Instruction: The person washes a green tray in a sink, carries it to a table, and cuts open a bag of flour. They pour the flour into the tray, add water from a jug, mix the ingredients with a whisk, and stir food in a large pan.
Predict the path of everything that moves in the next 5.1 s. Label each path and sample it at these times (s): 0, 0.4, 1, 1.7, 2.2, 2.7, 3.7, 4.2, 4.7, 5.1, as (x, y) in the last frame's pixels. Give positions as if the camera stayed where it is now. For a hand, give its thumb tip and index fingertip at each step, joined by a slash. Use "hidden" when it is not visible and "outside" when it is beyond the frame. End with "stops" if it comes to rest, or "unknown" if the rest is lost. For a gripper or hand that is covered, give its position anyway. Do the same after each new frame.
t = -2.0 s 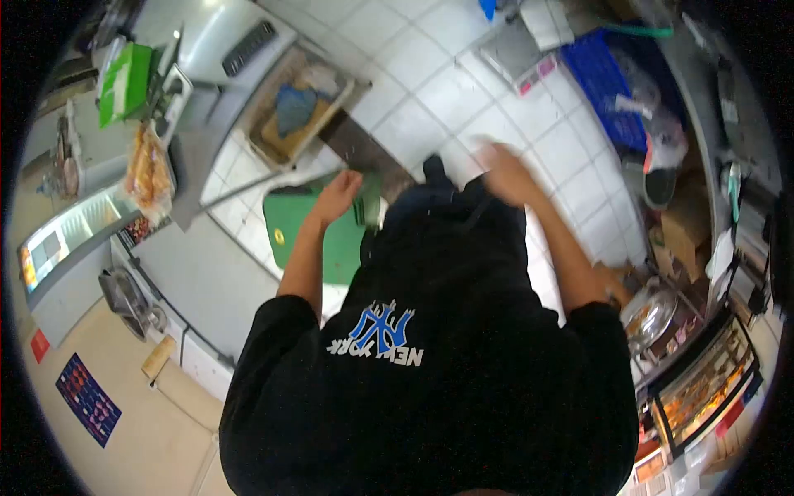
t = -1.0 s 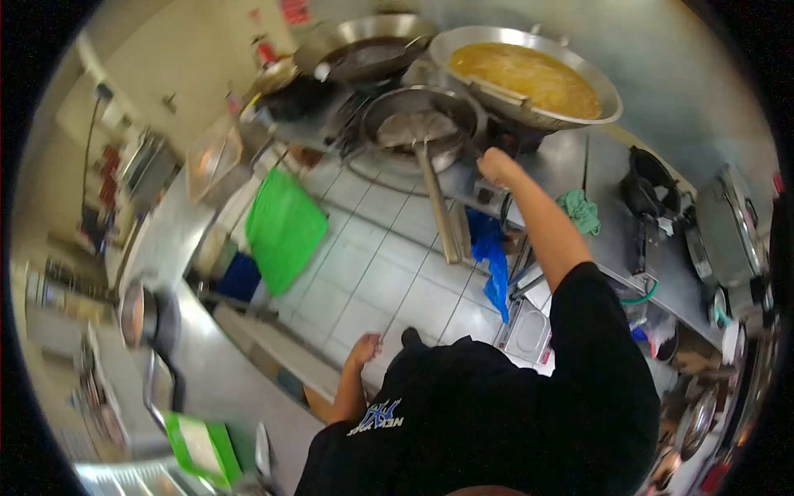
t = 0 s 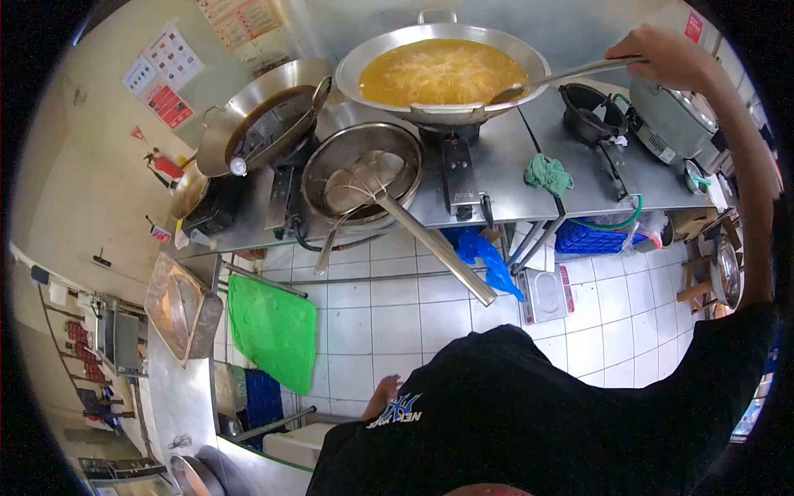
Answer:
long metal spatula: (561, 77) (506, 88) (478, 64) (552, 61) (599, 69) (519, 77) (480, 73) (467, 96) (438, 82) (438, 63)
left hand: (403, 386)/(405, 373) (398, 383)/(400, 380) (476, 399)/(467, 396) (466, 379)/(463, 377) (476, 378)/(473, 374) (457, 393)/(454, 393) (359, 396)/(363, 397) (372, 400)/(376, 402) (378, 418)/(381, 419) (391, 419)/(392, 420)
right hand: (635, 64)/(610, 50) (541, 88)/(536, 86) (514, 55)/(511, 56) (587, 38)/(571, 36) (648, 55)/(628, 45) (548, 79)/(544, 78) (545, 48)/(522, 41) (529, 67)/(510, 65) (465, 71)/(463, 66) (466, 56)/(465, 55)

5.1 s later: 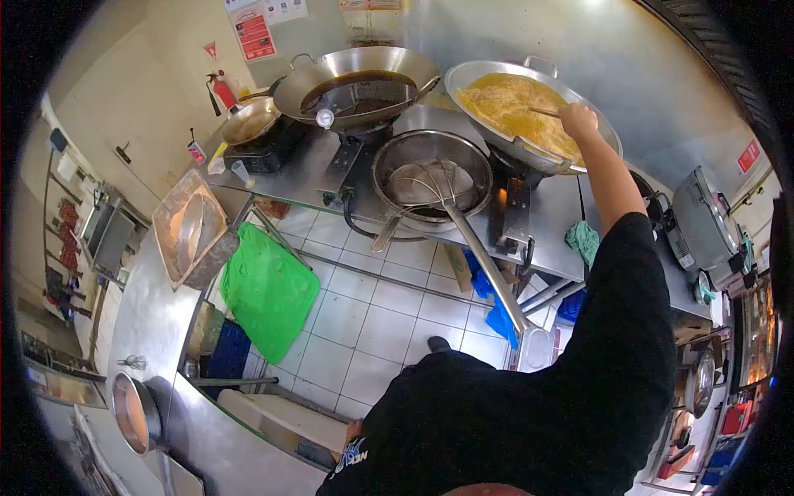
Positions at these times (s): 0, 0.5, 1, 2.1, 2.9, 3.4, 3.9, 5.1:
long metal spatula: (543, 112) (567, 96) (523, 120) hidden hidden hidden hidden hidden
metal wire whisk: (131, 362) (131, 362) (131, 362) (131, 362) (131, 362) (131, 362) (131, 362) (180, 489)
long-handled metal mesh strainer: (459, 218) (459, 218) (459, 218) (459, 218) (391, 203) (365, 208) hidden hidden
left hand: (364, 416)/(364, 417) (354, 404)/(357, 405) (346, 397)/(349, 400) (321, 386)/(326, 386) (298, 417)/(303, 412) outside outside (219, 466)/(221, 465)
right hand: (569, 117)/(567, 115) (611, 114)/(603, 104) (591, 149)/(587, 149) (435, 218)/(446, 204) (320, 208)/(322, 192) (298, 214)/(292, 181) (121, 358)/(121, 360) (160, 468)/(160, 474)

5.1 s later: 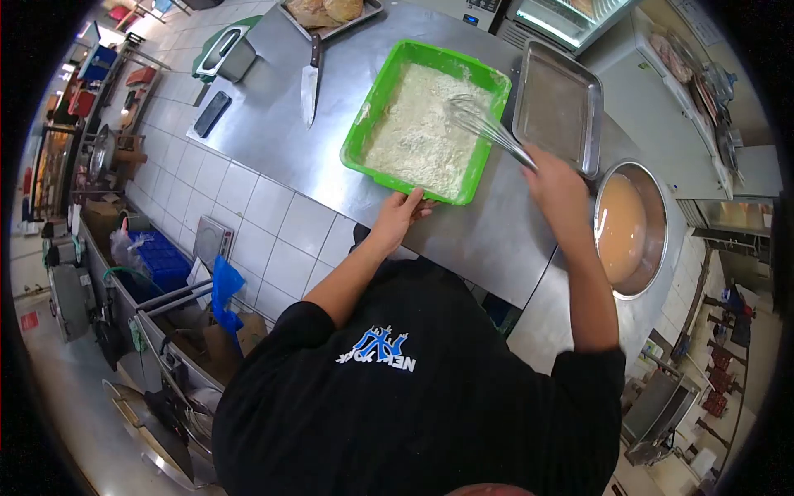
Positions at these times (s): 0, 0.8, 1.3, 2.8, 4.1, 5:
metal wire whisk: (493, 131) (425, 147) (430, 135) (411, 150) (427, 130) (420, 109)
left hand: (418, 191)/(427, 190) (251, 181)/(256, 178) (266, 244)/(269, 245) (261, 239)/(266, 240) (261, 236)/(265, 235) (265, 230)/(270, 231)
right hand: (537, 168)/(540, 154) (442, 171)/(452, 166) (431, 170)/(443, 168) (416, 168)/(430, 161) (423, 154)/(428, 161) (424, 131)/(430, 139)

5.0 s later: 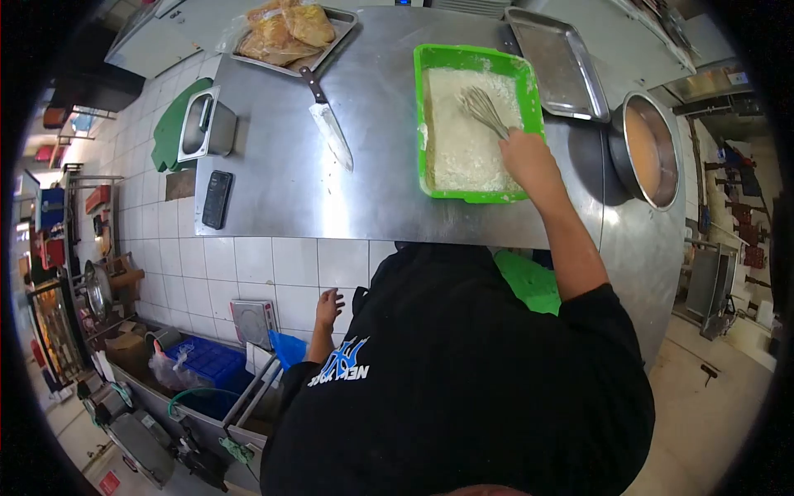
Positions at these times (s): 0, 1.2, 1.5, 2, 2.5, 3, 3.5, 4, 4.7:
metal wire whisk: (489, 118) (505, 169) (506, 169) (509, 152) (485, 140) (515, 171) (514, 132) (508, 89) (529, 159)
right hand: (506, 140)/(508, 144) (536, 191)/(529, 169) (534, 191)/(531, 171) (521, 185)/(525, 168) (521, 172)/(522, 176) (534, 190)/(534, 192) (540, 148)/(542, 146) (536, 100)/(534, 96) (574, 173)/(555, 155)

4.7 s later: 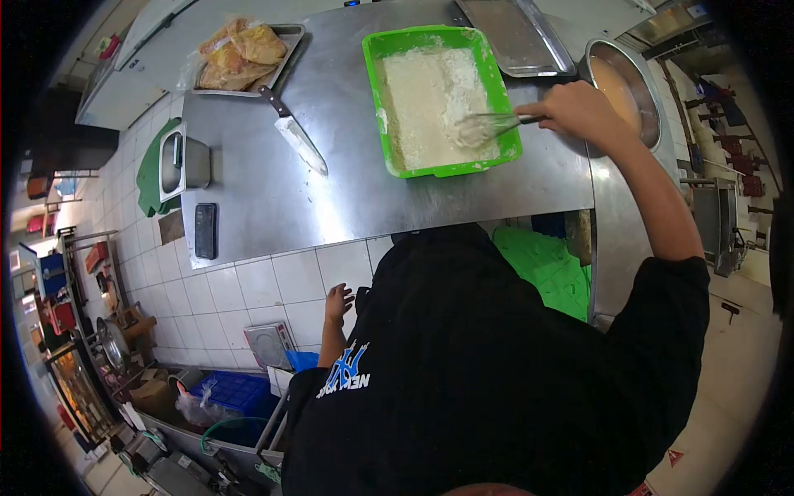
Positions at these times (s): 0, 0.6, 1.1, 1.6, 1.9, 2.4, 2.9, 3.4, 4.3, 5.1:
metal wire whisk: (496, 123) (443, 145) (427, 88) (483, 111) (481, 141) (427, 102) (449, 89) (474, 77) (473, 106) (465, 104)
left hand: (342, 286)/(344, 283) (351, 299)/(351, 295) (343, 292)/(346, 291) (354, 300)/(353, 296) (344, 284)/(347, 283) (352, 288)/(353, 285) (349, 294)/(352, 292) (348, 289)/(351, 288) (357, 296)/(359, 293) (355, 296)/(356, 293)
right hand: (545, 126)/(522, 113) (487, 158)/(466, 138) (465, 104)/(455, 86) (507, 125)/(503, 110) (523, 154)/(508, 135) (464, 121)/(450, 101) (475, 109)/(471, 92) (504, 98)/(501, 85) (495, 133)/(501, 127) (493, 135)/(494, 134)

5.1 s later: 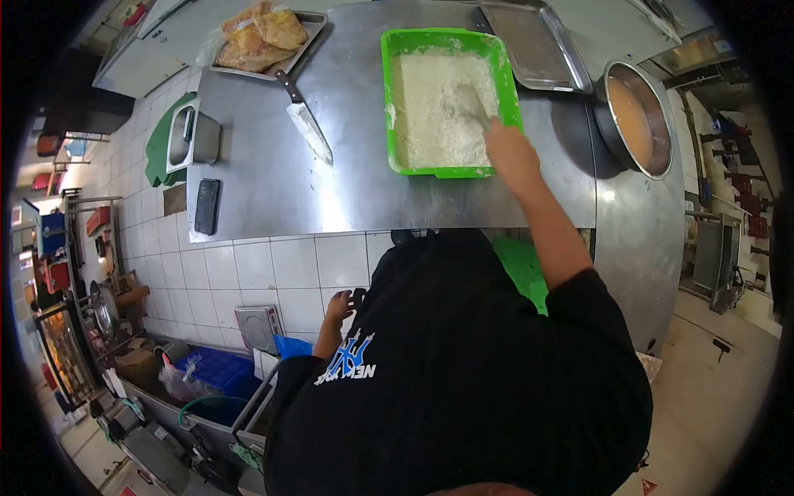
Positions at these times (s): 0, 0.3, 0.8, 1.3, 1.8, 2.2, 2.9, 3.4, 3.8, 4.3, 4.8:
green plastic tray of flour batter: (450, 103) (450, 103) (450, 103) (450, 103) (450, 103) (450, 103) (450, 103) (443, 111) (437, 130) (438, 123) (431, 122)
metal wire whisk: (475, 109) (470, 127) (476, 105) (488, 116) (482, 139) (475, 122) (505, 125) (477, 118) (481, 147) (469, 117) (450, 143)
left hand: (347, 288)/(348, 286) (344, 284)/(346, 283) (383, 300)/(382, 298) (387, 308)/(387, 306) (398, 317)/(398, 315) (393, 309)/(393, 307) (446, 175)/(449, 175) (420, 167)/(420, 164) (414, 187)/(409, 179) (428, 187)/(422, 179) (428, 184)/(427, 182)
right hand: (499, 143)/(501, 142) (499, 147)/(500, 144) (510, 133)/(510, 126) (513, 139)/(509, 129) (511, 147)/(508, 140) (508, 134)/(506, 131) (537, 116)/(522, 112) (516, 135)/(502, 119) (513, 152)/(500, 135) (509, 130)/(497, 118) (496, 144)/(487, 132)

